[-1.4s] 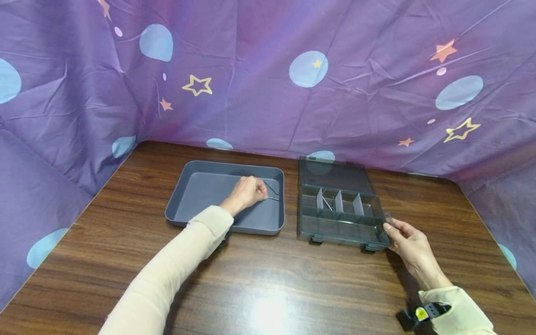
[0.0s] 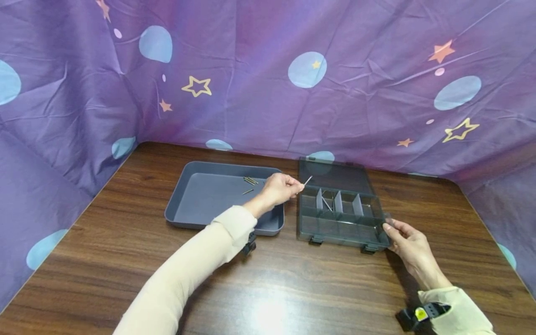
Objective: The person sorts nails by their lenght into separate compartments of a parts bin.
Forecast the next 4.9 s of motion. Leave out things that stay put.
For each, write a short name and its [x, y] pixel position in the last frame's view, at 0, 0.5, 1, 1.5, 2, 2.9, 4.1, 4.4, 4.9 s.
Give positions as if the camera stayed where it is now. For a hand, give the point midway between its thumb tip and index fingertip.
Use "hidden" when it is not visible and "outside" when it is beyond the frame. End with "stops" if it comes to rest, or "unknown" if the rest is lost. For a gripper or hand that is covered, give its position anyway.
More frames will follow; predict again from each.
long silver nail: [307, 181] [328, 188] [333, 192] [331, 207] [329, 205] hidden hidden hidden hidden
left hand: [309, 188] [332, 195] [337, 199] [338, 201] [332, 197] [289, 185] [280, 190] stops

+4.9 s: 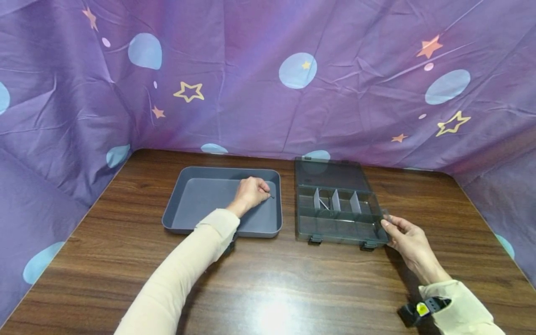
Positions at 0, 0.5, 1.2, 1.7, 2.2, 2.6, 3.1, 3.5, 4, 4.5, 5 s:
long silver nail: [271, 195] [271, 197] [269, 198] [269, 194] [279, 181] [308, 184] [325, 190] [328, 200] [327, 203] hidden hidden
left hand: [277, 193] [276, 196] [275, 197] [275, 195] [287, 183] [315, 183] [332, 191] [334, 195] [333, 195] [312, 190] [270, 182]

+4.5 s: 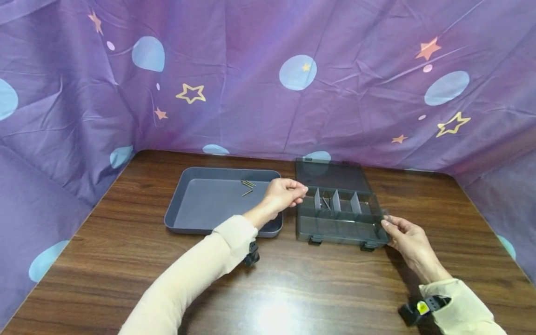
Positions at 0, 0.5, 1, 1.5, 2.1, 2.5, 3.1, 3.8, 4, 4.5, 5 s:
short brass nail: [247, 193] [247, 193] [247, 193] [247, 193] [249, 193] [250, 194] [250, 194] [262, 185] [278, 182] [320, 187] [337, 193]
left hand: [313, 190] [270, 183] [248, 188] [253, 191] [255, 194] [255, 195] [255, 195] [269, 189] [284, 187] [324, 191] [341, 196]

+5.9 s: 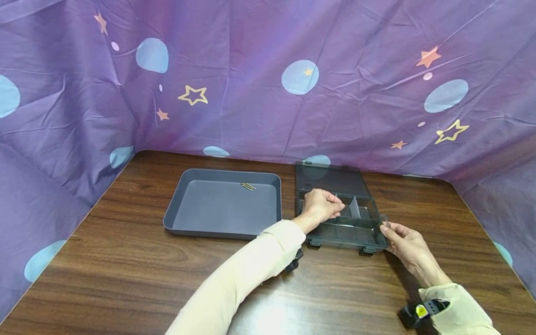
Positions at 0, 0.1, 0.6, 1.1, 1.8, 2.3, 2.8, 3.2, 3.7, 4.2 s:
left hand: [348, 206] [348, 206] [340, 204] [291, 188] [252, 185] [252, 186] [252, 186] [253, 187] stops

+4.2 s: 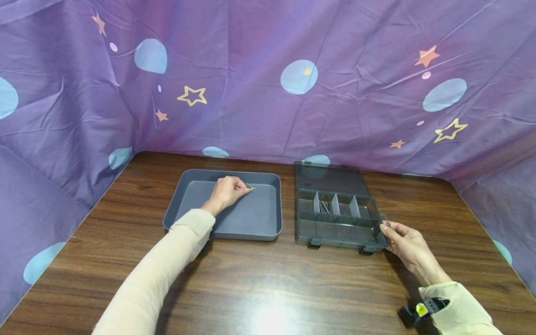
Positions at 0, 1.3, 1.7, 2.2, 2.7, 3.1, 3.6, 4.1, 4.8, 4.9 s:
short brass nail: [250, 190] [343, 197] [350, 203] [348, 210] stops
left hand: [256, 190] [346, 199] [353, 204] [352, 207] [349, 206] [319, 195] [279, 189] [252, 187] stops

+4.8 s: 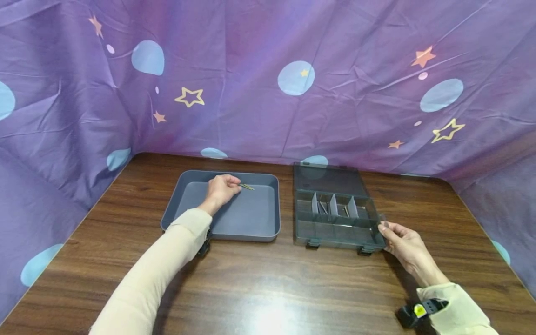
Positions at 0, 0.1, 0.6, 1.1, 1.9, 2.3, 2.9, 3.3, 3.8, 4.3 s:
short brass nail: [246, 187] [246, 187] [246, 187] [246, 189] [248, 193] [249, 193] [249, 192] [252, 190] [274, 186] [309, 190]
left hand: [249, 185] [250, 185] [250, 185] [250, 187] [251, 193] [252, 194] [252, 193] [256, 192] [277, 191] [310, 195]

